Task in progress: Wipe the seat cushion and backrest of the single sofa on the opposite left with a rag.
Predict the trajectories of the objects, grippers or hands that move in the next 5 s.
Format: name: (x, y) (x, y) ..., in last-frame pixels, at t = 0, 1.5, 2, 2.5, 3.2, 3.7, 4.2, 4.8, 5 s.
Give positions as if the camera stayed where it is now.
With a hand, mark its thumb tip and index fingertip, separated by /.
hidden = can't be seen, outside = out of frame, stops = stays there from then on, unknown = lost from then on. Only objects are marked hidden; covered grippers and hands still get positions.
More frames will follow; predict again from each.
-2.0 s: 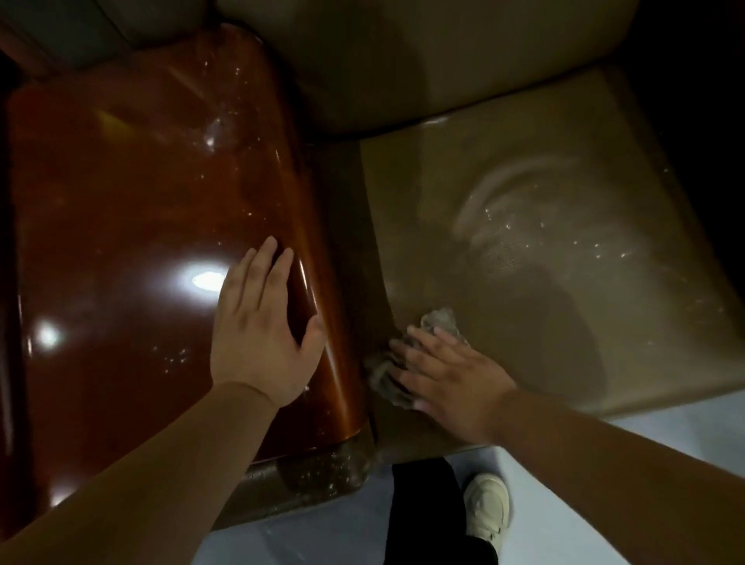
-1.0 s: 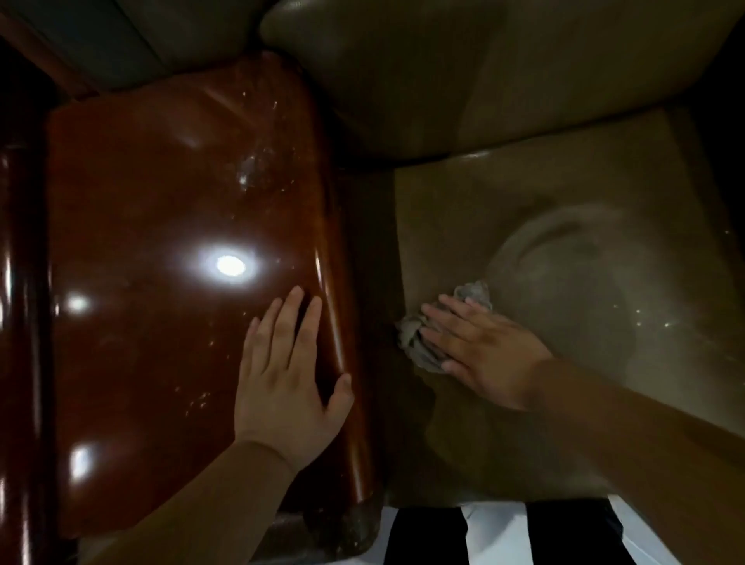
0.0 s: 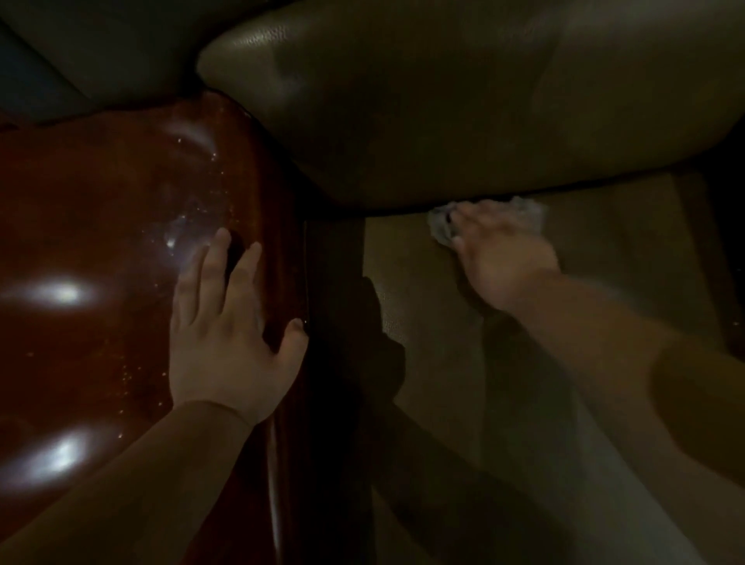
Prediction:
small grey rag: (485, 221) (552, 273) (515, 312) (528, 397) (690, 410) (706, 433) outside (720, 395) (704, 356)
left hand: (297, 318)/(248, 245) (295, 318)/(258, 248) (297, 317)/(268, 250) (428, 411)/(409, 352) (469, 419)/(442, 369) (468, 422)/(443, 371) (469, 421)/(443, 370) (532, 346)/(504, 295) (530, 347)/(501, 296)
right hand: (449, 240)/(449, 210) (512, 286)/(539, 260) (468, 345)/(483, 301) (495, 425)/(498, 369) (639, 443)/(641, 392) (656, 458)/(668, 412) (717, 534)/outside (661, 406)/(684, 364) (662, 375)/(677, 328)

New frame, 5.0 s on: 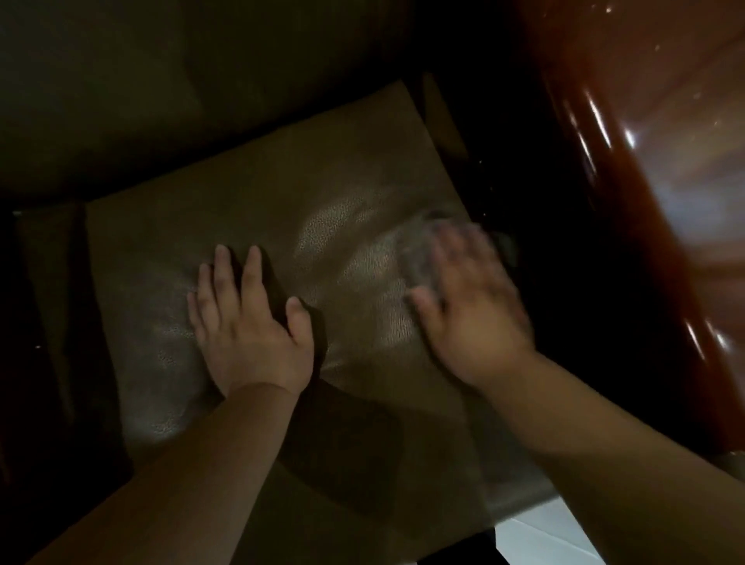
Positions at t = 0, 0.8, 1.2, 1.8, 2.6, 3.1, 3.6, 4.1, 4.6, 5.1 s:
small grey rag: (449, 254) (397, 200) (407, 165) (429, 123) (332, 160) (352, 123) (256, 184) (193, 437) hidden hidden
left hand: (288, 297)/(245, 250) (288, 296)/(245, 252) (238, 219)/(193, 186) (246, 227)/(201, 193) (249, 229)/(202, 195) (246, 226)/(201, 190) (127, 345)/(92, 288) outside unknown
right hand: (412, 285)/(430, 234) (362, 227)/(396, 174) (366, 185)/(412, 145) (388, 150)/(434, 118) (319, 192)/(320, 155) (332, 160)/(342, 126) (234, 235)/(238, 186) (187, 455)/(197, 410) unknown

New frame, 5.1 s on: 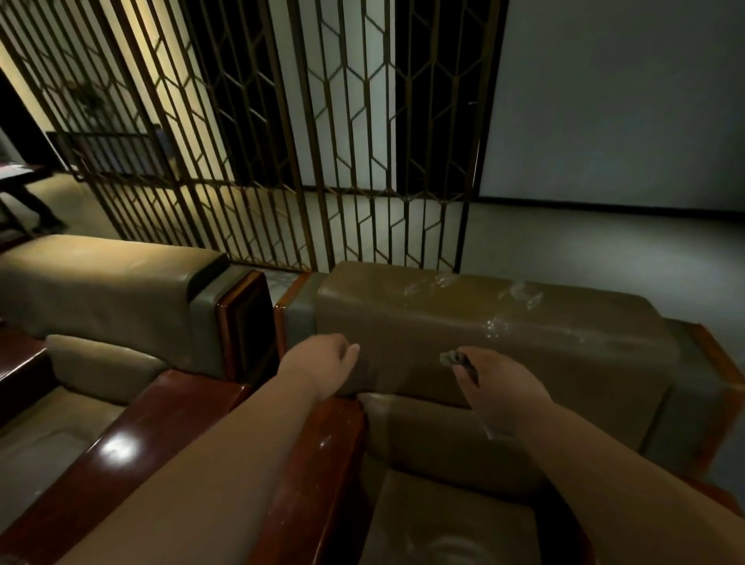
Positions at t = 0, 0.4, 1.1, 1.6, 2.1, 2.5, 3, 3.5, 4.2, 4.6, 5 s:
small grey rag: (459, 366) (441, 335) (347, 289) (349, 273) (361, 266) (358, 270) (376, 270) (392, 276) (385, 283) (391, 280) (428, 282)
left hand: (356, 345)/(346, 356) (347, 314)/(340, 320) (327, 289)/(323, 280) (322, 284)/(323, 279) (321, 282)/(325, 277) (322, 283)/(325, 278) (322, 281)/(325, 279) (322, 282)/(324, 280) (366, 275)/(364, 264) stops
right hand: (456, 363)/(455, 354) (439, 337)/(439, 343) (345, 295)/(351, 286) (327, 270)/(331, 262) (340, 264)/(346, 255) (338, 272)/(343, 260) (359, 270)/(365, 259) (374, 272)/(384, 263) (368, 290)/(370, 275) (375, 272)/(380, 262) (411, 274)/(421, 266)

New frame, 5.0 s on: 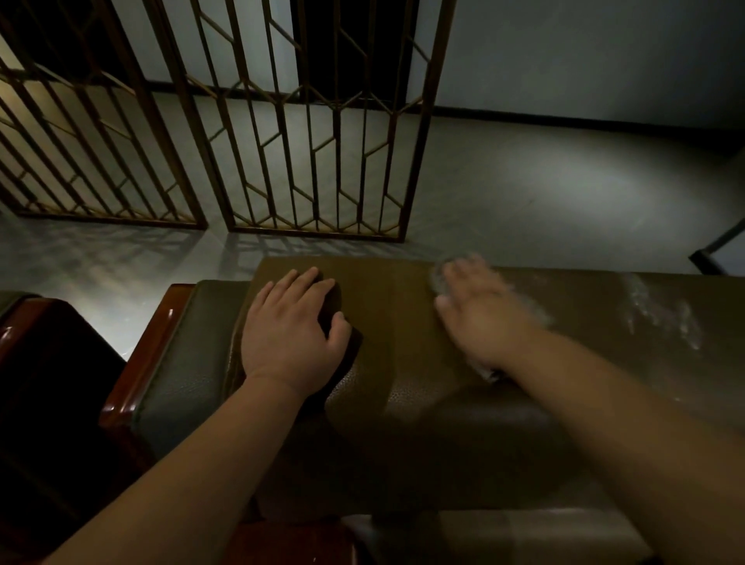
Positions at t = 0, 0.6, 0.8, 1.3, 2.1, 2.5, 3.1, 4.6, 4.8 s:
small grey rag: (483, 303) (460, 340) (560, 317) (630, 366) (675, 317) (634, 305) (700, 324) outside outside
left hand: (343, 309)/(330, 275) (342, 310)/(328, 278) (342, 308)/(328, 276) (427, 331)/(404, 295) (520, 336)/(491, 301) (513, 337)/(485, 305) (518, 337)/(489, 303) (648, 325)/(604, 292) (647, 325)/(604, 291)
right hand: (445, 290)/(454, 261) (424, 360)/(419, 307) (519, 302)/(527, 279) (590, 362)/(589, 330) (637, 302)/(635, 276) (592, 299)/(585, 267) (657, 301)/(660, 281) (737, 302)/(724, 276) outside

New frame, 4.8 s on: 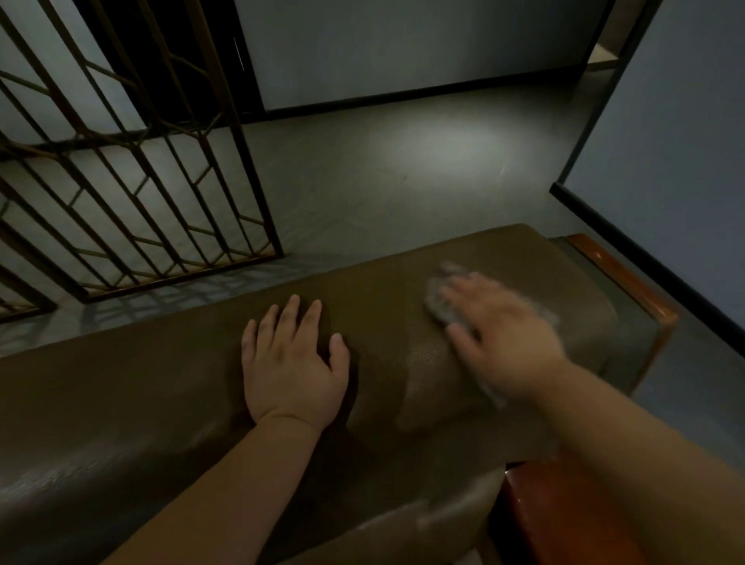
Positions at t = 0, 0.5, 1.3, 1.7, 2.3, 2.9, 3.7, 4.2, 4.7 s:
small grey rag: (480, 317) (538, 315) (472, 372) (457, 409) (543, 394) (562, 437) (592, 385) (576, 380) (472, 434)
left hand: (334, 331)/(312, 301) (336, 331)/(314, 302) (355, 344)/(333, 308) (364, 349)/(346, 310) (500, 372)/(519, 317) (501, 371)/(517, 315) (500, 373)/(517, 317) (499, 360)/(519, 317) (350, 433)/(369, 368)
right hand: (440, 326)/(435, 283) (505, 325)/(509, 291) (439, 389)/(473, 339) (431, 399)/(480, 370) (528, 386)/(558, 376) (576, 429)/(572, 433) (593, 379)/(601, 372) (585, 366)/(600, 365) (478, 432)/(496, 424)

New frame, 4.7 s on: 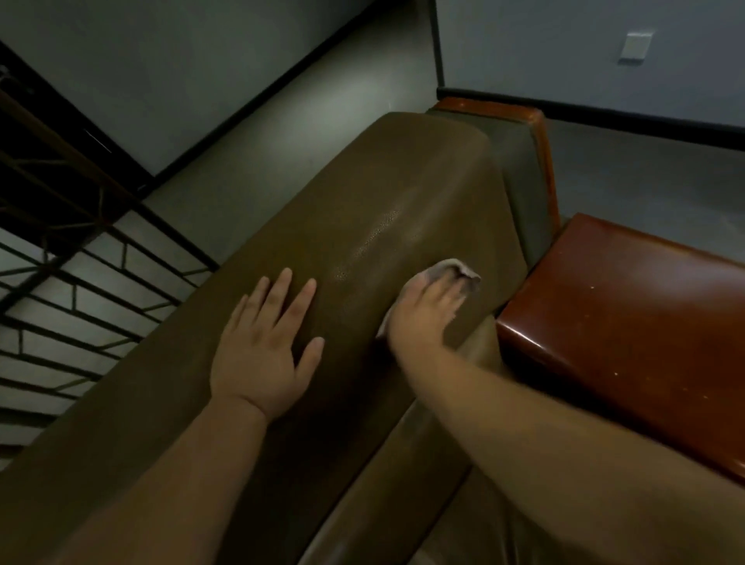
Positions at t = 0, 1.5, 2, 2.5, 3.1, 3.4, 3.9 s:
small grey rag: (431, 290) (379, 321) (368, 320) (379, 358) (376, 401) (377, 436) (335, 437)
left hand: (319, 333)/(307, 278) (315, 338)/(304, 283) (299, 369)/(261, 313) (296, 378)/(259, 322) (296, 378)/(265, 325) (235, 450)/(230, 391) (238, 464)/(225, 403)
right hand: (428, 282)/(448, 274) (359, 320)/(402, 300) (337, 326)/(374, 292) (350, 364)/(387, 341) (357, 402)/(386, 386) (361, 423)/(393, 406) (314, 456)/(350, 423)

